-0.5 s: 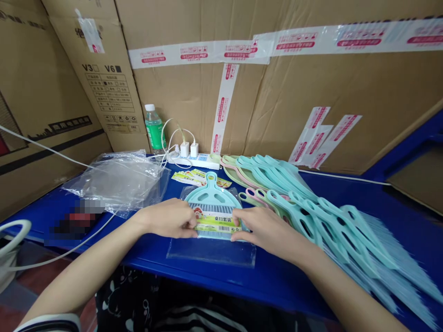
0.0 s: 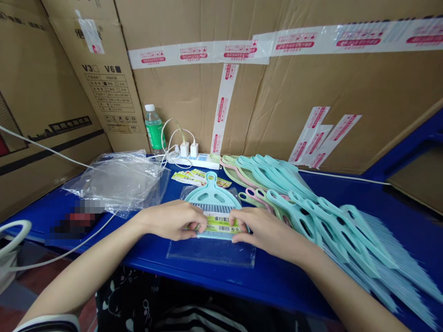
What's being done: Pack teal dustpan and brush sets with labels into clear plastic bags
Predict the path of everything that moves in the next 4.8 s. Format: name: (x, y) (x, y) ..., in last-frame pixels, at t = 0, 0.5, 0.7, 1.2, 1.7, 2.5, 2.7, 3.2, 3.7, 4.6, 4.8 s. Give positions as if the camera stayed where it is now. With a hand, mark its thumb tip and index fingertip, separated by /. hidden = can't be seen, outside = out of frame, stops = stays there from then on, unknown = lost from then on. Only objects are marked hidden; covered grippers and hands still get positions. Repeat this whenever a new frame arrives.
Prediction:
left hand: (192, 234)/(198, 239) (196, 254)/(196, 241) (193, 275)/(197, 244) (183, 261)/(195, 253) (189, 227)/(190, 233) (178, 238)/(187, 238) (179, 233)/(185, 234) (189, 219)/(184, 224) (193, 226)/(184, 223) (186, 218)/(185, 222) (185, 219)/(186, 221)
right hand: (234, 239)/(236, 233) (239, 239)/(236, 237) (240, 238)/(237, 239) (237, 238)/(236, 236) (238, 237)/(236, 237) (239, 240)/(243, 245) (237, 239)/(243, 244) (236, 232)/(240, 237) (236, 227)/(237, 231) (241, 220)/(231, 214) (241, 220)/(230, 213)

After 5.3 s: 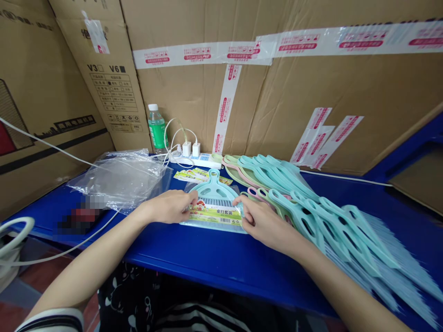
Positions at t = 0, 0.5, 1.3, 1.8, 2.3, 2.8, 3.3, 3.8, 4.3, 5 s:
left hand: (184, 212)/(192, 208) (180, 208)/(189, 202) (180, 208)/(187, 202) (181, 207)/(187, 202) (184, 201)/(187, 199) (186, 200)/(187, 199) (200, 217)/(215, 222) (197, 216)/(214, 219) (191, 209)/(203, 215) (175, 202)/(186, 212)
right hand: (246, 219)/(230, 209) (247, 221)/(230, 211) (242, 215)/(227, 218) (228, 222)/(212, 217) (225, 221)/(211, 216) (227, 221)/(212, 217) (227, 222)/(213, 217) (228, 219)/(214, 217) (231, 216)/(226, 227) (244, 214)/(248, 229)

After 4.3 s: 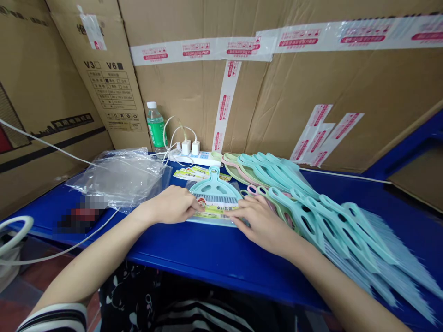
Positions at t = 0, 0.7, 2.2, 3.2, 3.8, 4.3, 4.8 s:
bagged teal dustpan and brush set with label: (215, 199) (215, 200) (215, 210) stops
left hand: (191, 207)/(203, 214) (175, 201)/(186, 210) (182, 214)/(184, 216) (200, 222)/(209, 231) (187, 214)/(203, 225) (183, 210)/(196, 222) (180, 210)/(190, 223)
right hand: (231, 214)/(226, 225) (244, 212)/(248, 227) (247, 221)/(240, 224) (222, 230)/(209, 227) (225, 227)/(235, 241) (233, 219)/(252, 236) (234, 218)/(253, 234)

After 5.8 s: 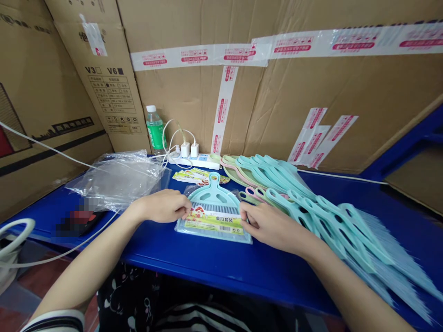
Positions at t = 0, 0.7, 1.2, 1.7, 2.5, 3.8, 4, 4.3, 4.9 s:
bagged teal dustpan and brush set with label: (214, 210) (214, 211) (214, 211) (214, 211) (214, 211) (213, 211) (213, 211) (212, 210) (211, 193)
left hand: (180, 210)/(181, 223) (200, 216)/(183, 217) (200, 202)/(184, 207) (191, 198)/(178, 202) (195, 218)/(184, 222) (186, 212)/(183, 209) (187, 214)/(185, 204) (185, 215)/(185, 205) (187, 199)/(181, 193)
right hand: (246, 220)/(250, 224) (237, 216)/(243, 220) (238, 209)/(241, 211) (239, 208)/(233, 202) (232, 215)/(232, 203) (235, 223)/(229, 205) (239, 224)/(229, 206) (246, 226)/(229, 205) (231, 204)/(239, 173)

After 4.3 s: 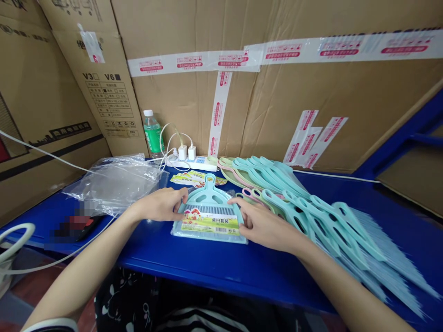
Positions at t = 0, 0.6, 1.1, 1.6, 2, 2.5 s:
bagged teal dustpan and brush set with label: (210, 212) (208, 195) (214, 194) (224, 198) (224, 205) (224, 203)
left hand: (183, 217)/(182, 207) (185, 201)/(178, 196) (185, 200)/(180, 195) (193, 206)/(191, 206) (208, 232)/(207, 217) (205, 219)/(212, 223)
right hand: (243, 228)/(226, 206) (228, 205)/(235, 175) (231, 197)/(231, 195) (228, 201)/(222, 188) (233, 191)/(225, 189) (231, 194)/(225, 186)

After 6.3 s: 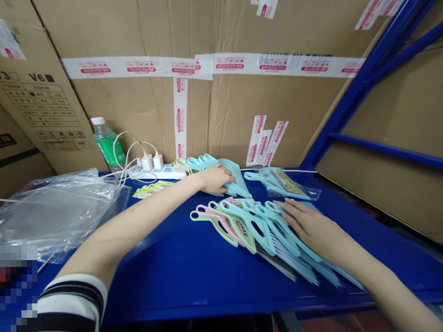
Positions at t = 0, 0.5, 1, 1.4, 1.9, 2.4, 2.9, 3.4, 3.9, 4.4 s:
teal hand brush: (315, 227) (310, 222) (296, 201) (267, 197) (241, 206) (242, 207) (243, 206) (245, 206) (240, 205) (225, 212)
teal dustpan: (235, 178) (235, 178) (235, 178) (235, 178) (235, 178) (228, 174) (229, 167) (160, 189) (149, 237) (144, 250)
left hand: (225, 191)/(231, 186) (224, 179)/(229, 178) (192, 197)/(192, 196) (176, 217)/(176, 218) (171, 213)/(177, 216) (228, 180)/(229, 182) (223, 173)/(221, 179) (153, 212)/(154, 215) (129, 267)/(142, 268) (113, 278)/(135, 289)
right hand: (279, 211)/(270, 203) (280, 209)/(270, 203) (274, 194)/(270, 199) (231, 191)/(231, 194) (208, 207)/(204, 204) (211, 209)/(203, 200) (212, 206)/(202, 196) (212, 210)/(200, 201) (211, 207)/(197, 198) (190, 217)/(181, 212)

